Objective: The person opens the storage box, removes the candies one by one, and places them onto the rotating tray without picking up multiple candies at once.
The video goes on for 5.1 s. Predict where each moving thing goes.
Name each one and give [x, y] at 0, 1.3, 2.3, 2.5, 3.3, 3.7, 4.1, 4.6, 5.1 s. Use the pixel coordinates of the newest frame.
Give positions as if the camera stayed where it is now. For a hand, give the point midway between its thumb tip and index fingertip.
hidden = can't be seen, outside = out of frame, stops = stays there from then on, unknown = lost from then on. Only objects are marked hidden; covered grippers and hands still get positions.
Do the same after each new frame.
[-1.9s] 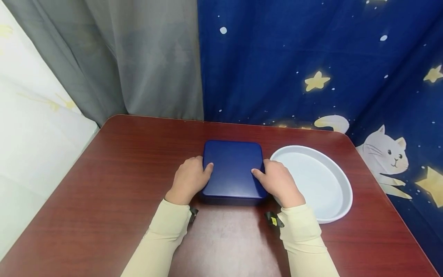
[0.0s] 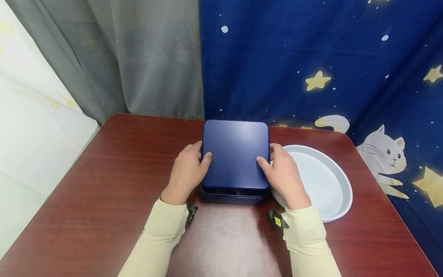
dark blue square tin lid: [236, 155] [236, 140] [233, 146] [232, 146] [209, 144] [173, 147] [152, 154] [153, 168] [154, 171]
left hand: [202, 147] [191, 136] [193, 143] [192, 144] [172, 136] [139, 143] [119, 154] [122, 161] [126, 167]
right hand: [261, 152] [266, 142] [267, 140] [265, 141] [241, 141] [201, 146] [174, 158] [166, 173] [164, 181]

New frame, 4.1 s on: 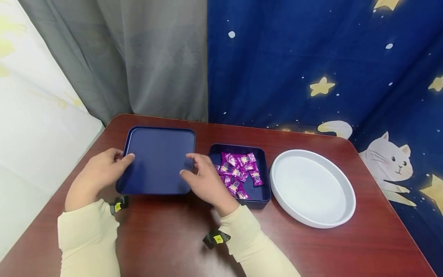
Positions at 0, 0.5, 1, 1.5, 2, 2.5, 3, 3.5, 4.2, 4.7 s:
dark blue square tin lid: [158, 160] [158, 173] [158, 177] [154, 174] stops
dark blue square tin box: [239, 175] [239, 175] [239, 175] [239, 175] [239, 175] [239, 175] [236, 174] [232, 184] stops
purple wrapped candy: [239, 175] [239, 175] [239, 175] [239, 175] [239, 175] [239, 175] [239, 175] [239, 175] [239, 175] [230, 177]
left hand: [123, 158] [125, 165] [129, 171] [132, 157] [188, 147] [209, 151] [207, 156] [206, 163] stops
right hand: [178, 163] [170, 178] [167, 186] [167, 183] [219, 153] [241, 157] [242, 159] [235, 167] [227, 180] [228, 183]

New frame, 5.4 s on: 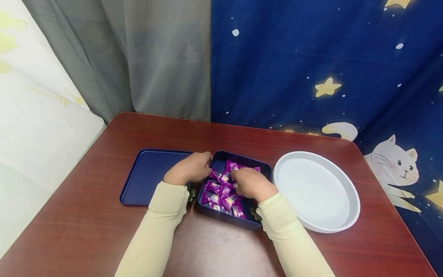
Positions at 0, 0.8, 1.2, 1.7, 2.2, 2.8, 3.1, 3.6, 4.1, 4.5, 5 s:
purple wrapped candy: [235, 185] [234, 183] [238, 178] [246, 172] [254, 165] [286, 164] [296, 166] [293, 172] [293, 176] [297, 179] [297, 179]
right hand: [232, 188] [231, 184] [233, 176] [242, 173] [252, 165] [282, 164] [292, 165] [290, 172] [291, 171] [289, 168] [289, 163]

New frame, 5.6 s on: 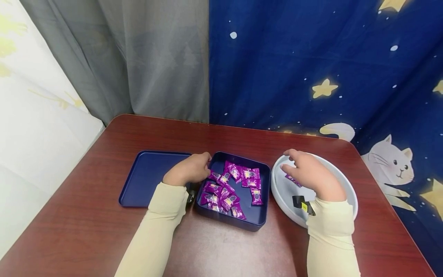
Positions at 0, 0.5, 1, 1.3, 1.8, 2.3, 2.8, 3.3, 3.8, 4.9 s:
right hand: [280, 162] [264, 164] [247, 170] [239, 174] [231, 174] [229, 173] [228, 174] [229, 177] [229, 179] [224, 175]

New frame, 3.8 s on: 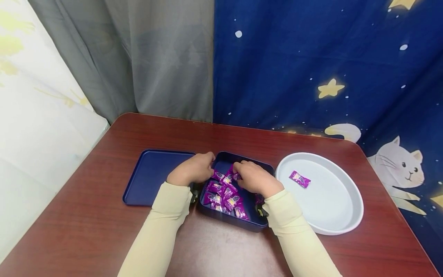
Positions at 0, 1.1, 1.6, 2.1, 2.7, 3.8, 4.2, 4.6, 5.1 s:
purple wrapped candy: [233, 173] [232, 174] [233, 171] [237, 168] [255, 161] [292, 161] [297, 166] [300, 169] [302, 169]
right hand: [233, 179] [228, 175] [229, 171] [233, 167] [250, 162] [288, 161] [293, 166] [297, 170] [297, 171]

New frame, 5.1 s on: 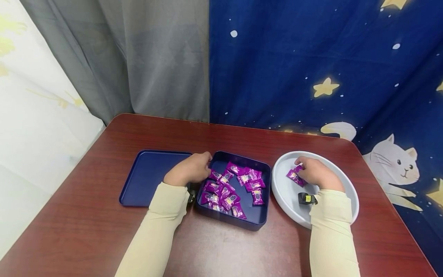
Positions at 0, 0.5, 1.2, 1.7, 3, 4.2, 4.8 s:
right hand: [294, 170] [294, 170] [292, 163] [280, 161] [251, 160] [235, 174] [238, 180]

